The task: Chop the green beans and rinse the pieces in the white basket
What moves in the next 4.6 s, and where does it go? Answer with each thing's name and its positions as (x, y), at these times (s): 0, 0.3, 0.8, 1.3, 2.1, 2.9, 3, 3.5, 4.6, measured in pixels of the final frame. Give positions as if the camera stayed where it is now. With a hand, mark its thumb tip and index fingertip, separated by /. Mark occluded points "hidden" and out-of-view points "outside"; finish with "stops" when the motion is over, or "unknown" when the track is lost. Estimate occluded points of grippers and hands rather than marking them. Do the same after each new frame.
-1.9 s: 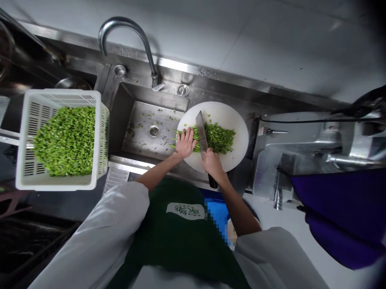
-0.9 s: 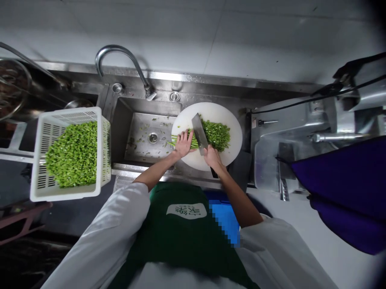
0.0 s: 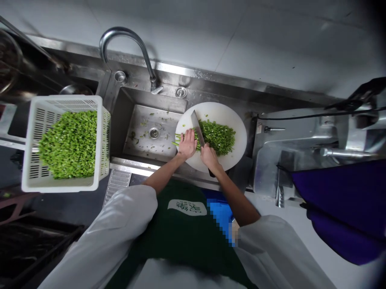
left hand: (195, 140)/(192, 130) (192, 138)/(188, 126) (193, 139)/(190, 130) (190, 139)/(187, 129) (189, 141)/(186, 131) (191, 146)/(188, 135) (194, 146)/(190, 136) (192, 143)/(192, 141) (188, 139)/(190, 140)
right hand: (203, 148)/(203, 147) (206, 150)/(207, 150) (201, 148)/(202, 148) (201, 154)/(201, 153) (198, 154)/(199, 154) (200, 149)/(201, 149) (203, 150)/(204, 150) (205, 155)/(206, 154) (203, 153)/(204, 153)

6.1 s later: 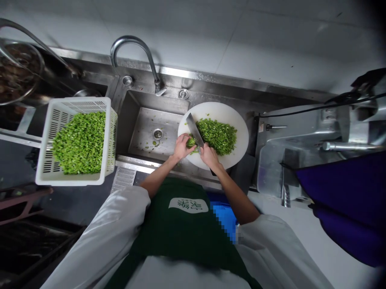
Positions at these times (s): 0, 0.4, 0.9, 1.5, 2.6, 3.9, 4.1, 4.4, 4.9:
steel cleaver: (195, 133) (196, 133) (193, 136) (191, 137) (191, 136) (189, 137) (191, 136) (190, 137) (187, 136)
bunch of green beans: (191, 143) (191, 145) (191, 145) (190, 146) (189, 146) (189, 149) stops
left hand: (193, 148)/(192, 141) (194, 150)/(193, 145) (192, 145)/(194, 146) (191, 145)/(191, 145) (190, 149)/(190, 148) (186, 151)/(187, 152) stops
right hand: (202, 149)/(203, 148) (202, 149)/(204, 148) (200, 153)/(202, 152) (198, 153)/(199, 152) (199, 153)/(200, 153) (196, 153)/(198, 153) stops

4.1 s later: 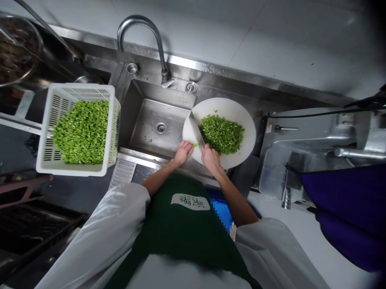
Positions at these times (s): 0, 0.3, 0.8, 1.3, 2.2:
steel cleaver: (197, 132) (195, 133) (193, 131) (190, 135) (227, 132)
left hand: (192, 147)/(192, 149) (191, 147)/(191, 149) (189, 148)/(190, 149) (190, 149)/(190, 150) (121, 169)/(122, 171)
right hand: (202, 150)/(204, 149) (202, 150)/(203, 149) (200, 151)/(202, 150) (198, 152)/(200, 151) (227, 151)/(233, 149)

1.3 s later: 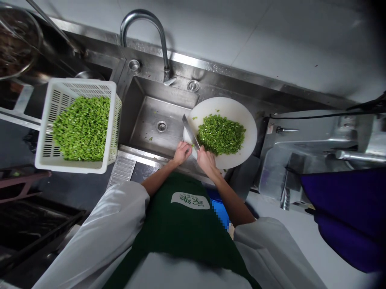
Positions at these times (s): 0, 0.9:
steel cleaver: (192, 134) (229, 132)
left hand: (191, 148)/(191, 149) (121, 167)/(122, 169)
right hand: (200, 151)/(201, 150) (228, 151)/(234, 149)

